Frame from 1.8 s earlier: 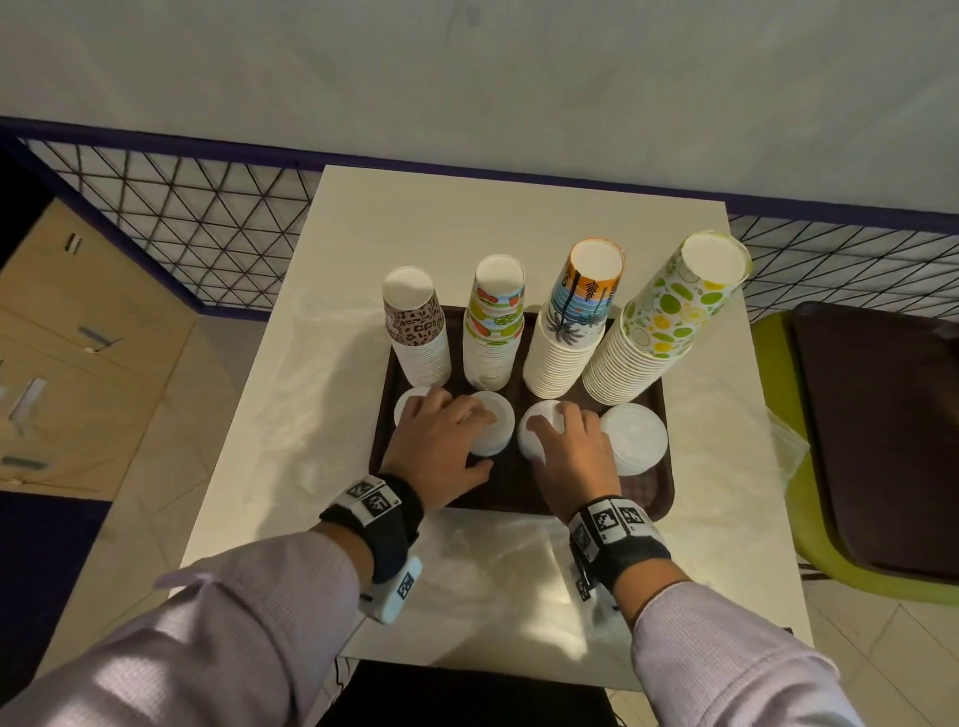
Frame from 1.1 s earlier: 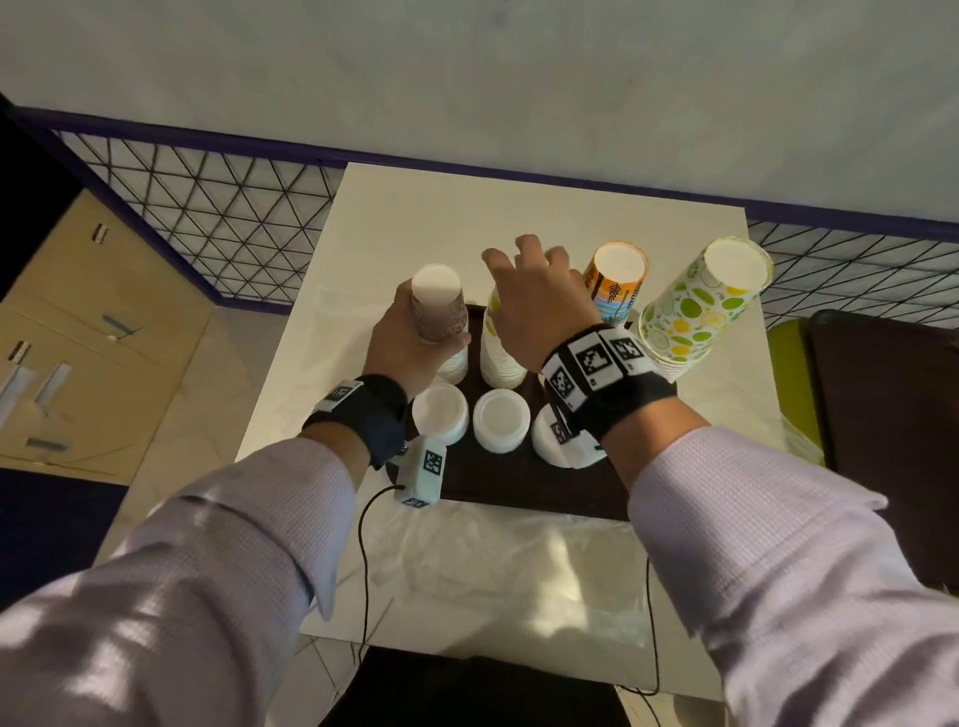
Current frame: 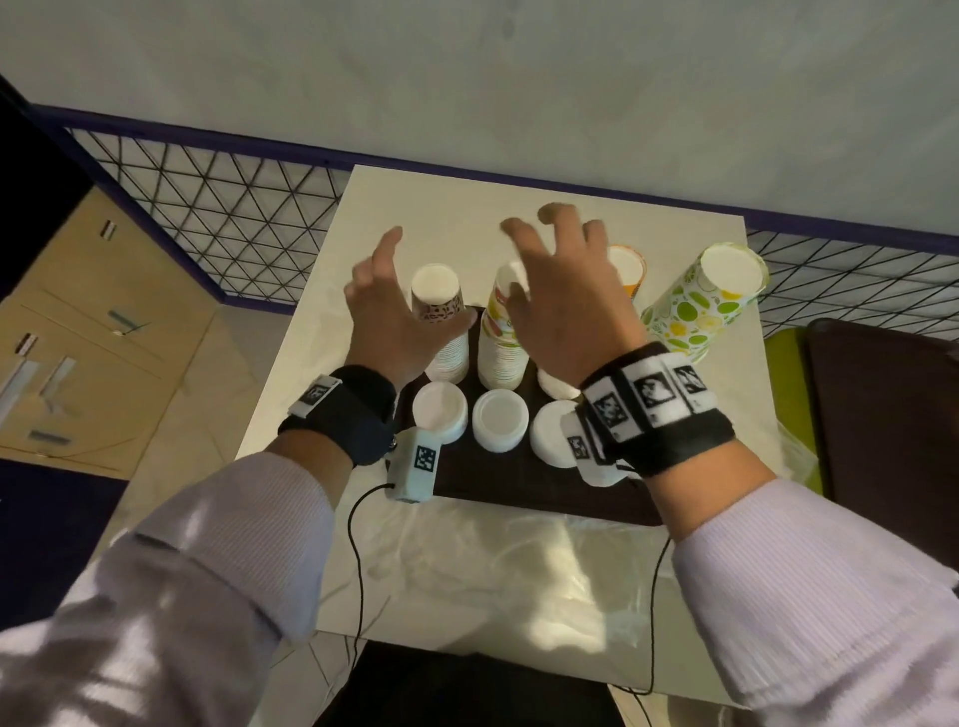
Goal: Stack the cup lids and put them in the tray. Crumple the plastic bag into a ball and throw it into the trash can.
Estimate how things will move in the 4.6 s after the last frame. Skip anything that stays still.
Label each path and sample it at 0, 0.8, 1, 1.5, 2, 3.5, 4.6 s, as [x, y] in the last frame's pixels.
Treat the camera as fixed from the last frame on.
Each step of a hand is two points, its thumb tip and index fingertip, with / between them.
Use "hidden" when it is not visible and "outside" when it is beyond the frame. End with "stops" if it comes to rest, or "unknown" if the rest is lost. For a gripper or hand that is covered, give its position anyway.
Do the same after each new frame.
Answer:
clear bluish plastic bag: [772, 442] [772, 442] [772, 442] hidden hidden [752, 452] [834, 595]
left hand: [467, 317]/[401, 236] [518, 311]/[532, 276] [532, 330]/[540, 279] [644, 321]/[646, 226] [628, 314]/[641, 253] [632, 512]/[636, 502] [605, 606]/[604, 582]
right hand: [522, 288]/[516, 223] [599, 328]/[591, 280] [592, 319]/[586, 258] [689, 311]/[718, 232] [687, 317]/[705, 246] [741, 519]/[782, 496] [725, 621]/[729, 596]

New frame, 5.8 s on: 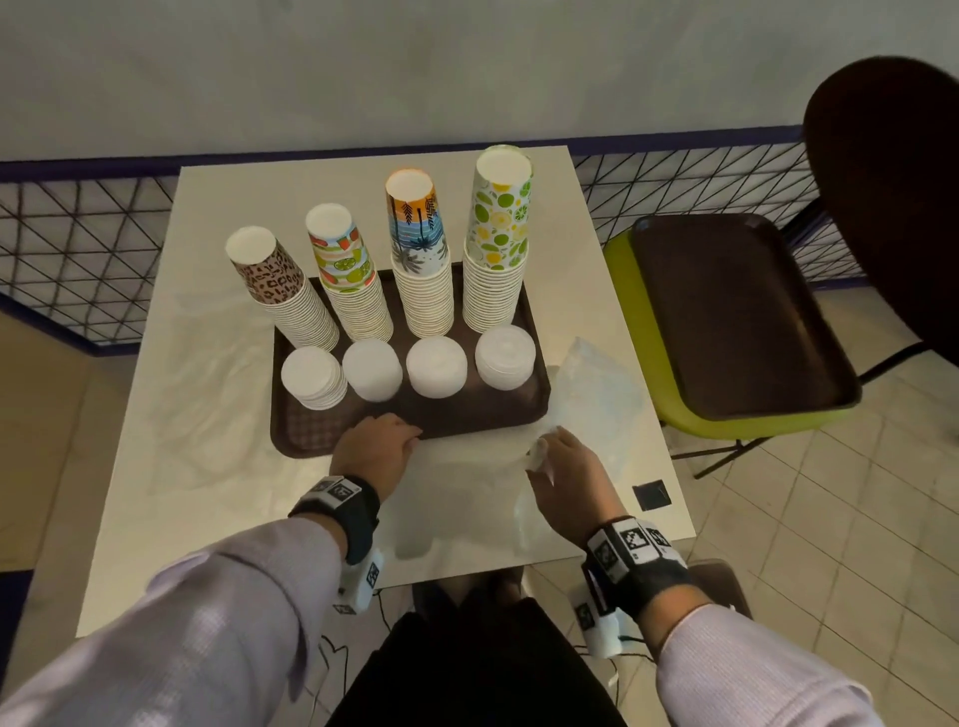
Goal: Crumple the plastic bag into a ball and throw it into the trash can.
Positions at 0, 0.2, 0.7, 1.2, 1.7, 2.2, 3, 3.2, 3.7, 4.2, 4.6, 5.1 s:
clear bluish plastic bag: [590, 405] [611, 433] [643, 404] [561, 359] [401, 374] [446, 378] [363, 512] [345, 514] [348, 514] [350, 504] [344, 494] [214, 367]
clear plastic bag: [457, 498] [457, 498] [543, 491] [428, 382] hidden hidden hidden hidden hidden hidden hidden hidden
clear plastic bag: [210, 382] [210, 382] [210, 382] [210, 382] [210, 382] [210, 382] [210, 382] [210, 382] [214, 392] [188, 399] [121, 405] [162, 401]
left hand: [412, 434]/[419, 428] [411, 434]/[418, 427] [569, 522]/[542, 418] [436, 419]/[422, 425] [423, 419]/[426, 404] [402, 469]/[404, 442] [269, 507]/[265, 506] [244, 482]/[246, 480] [225, 466]/[236, 447] [131, 456]/[157, 446] outside [270, 524]/[274, 509]
right hand: [533, 464]/[538, 470] [587, 472]/[582, 482] [593, 416]/[589, 433] [503, 401]/[541, 324] [438, 444]/[438, 403] [487, 389]/[468, 374] [397, 462]/[406, 462] [378, 470]/[365, 451] [371, 468]/[354, 442] [370, 462]/[356, 434] [354, 452]/[354, 434] [246, 362]/[227, 420]

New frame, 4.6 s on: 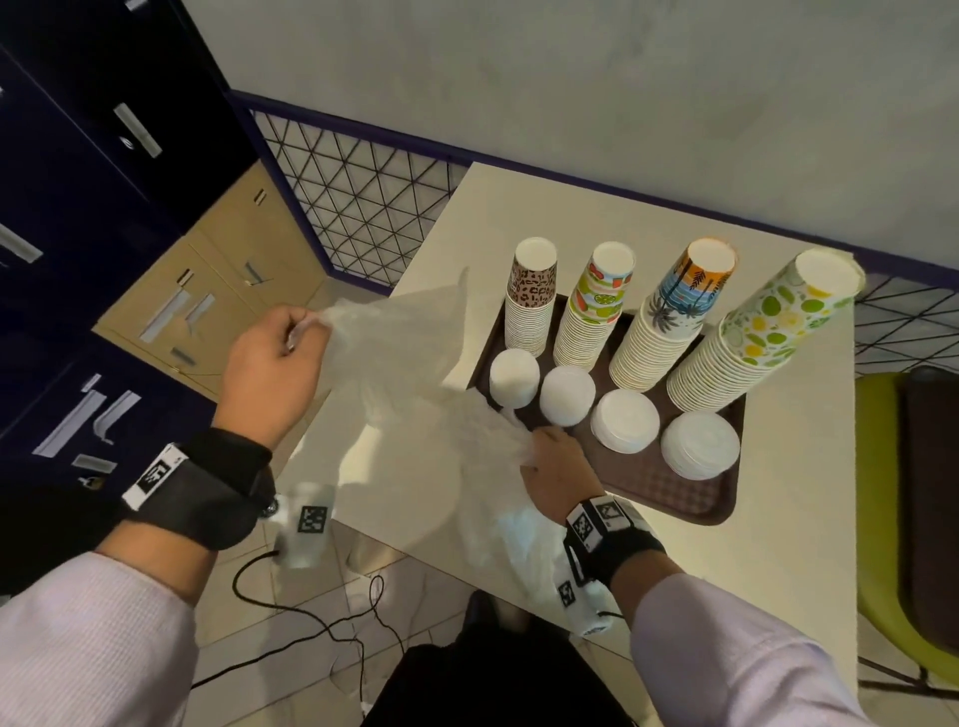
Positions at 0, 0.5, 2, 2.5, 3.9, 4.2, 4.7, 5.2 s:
clear bluish plastic bag: [502, 495] [498, 353] [565, 416] [603, 428] [674, 446] [671, 454] [703, 441] [862, 573]
clear plastic bag: [393, 342] [424, 358] hidden hidden hidden hidden hidden hidden
left hand: [320, 318]/[328, 328] [494, 507]/[499, 495] [584, 418]/[594, 392] [620, 428]/[626, 382] [681, 468]/[698, 402] [667, 468]/[684, 411] [670, 464]/[687, 435] [920, 613]/[926, 516]
right hand: [528, 463]/[530, 446] [520, 359]/[488, 400] [556, 458]/[584, 357] [591, 434]/[617, 395] [664, 423]/[661, 418] [665, 447]/[637, 416] [723, 469]/[733, 463] [854, 533]/[905, 542]

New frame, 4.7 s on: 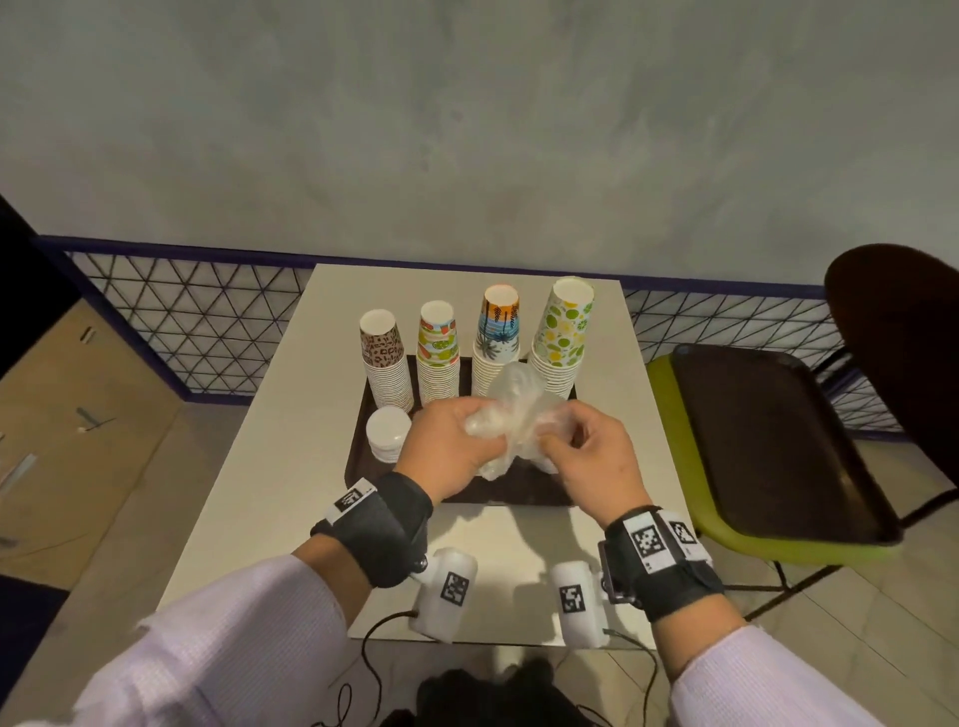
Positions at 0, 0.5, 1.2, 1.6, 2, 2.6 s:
clear bluish plastic bag: [518, 420] [631, 472] [869, 528] outside [958, 581] outside
left hand: [501, 444]/[509, 420] [655, 477]/[649, 420] [837, 491]/[817, 469] outside outside [848, 667]/[848, 660]
right hand: [539, 436]/[540, 428] [625, 449]/[649, 443] [885, 578]/[877, 552] outside/[914, 528] [954, 570]/[930, 554] [952, 708]/[937, 698]

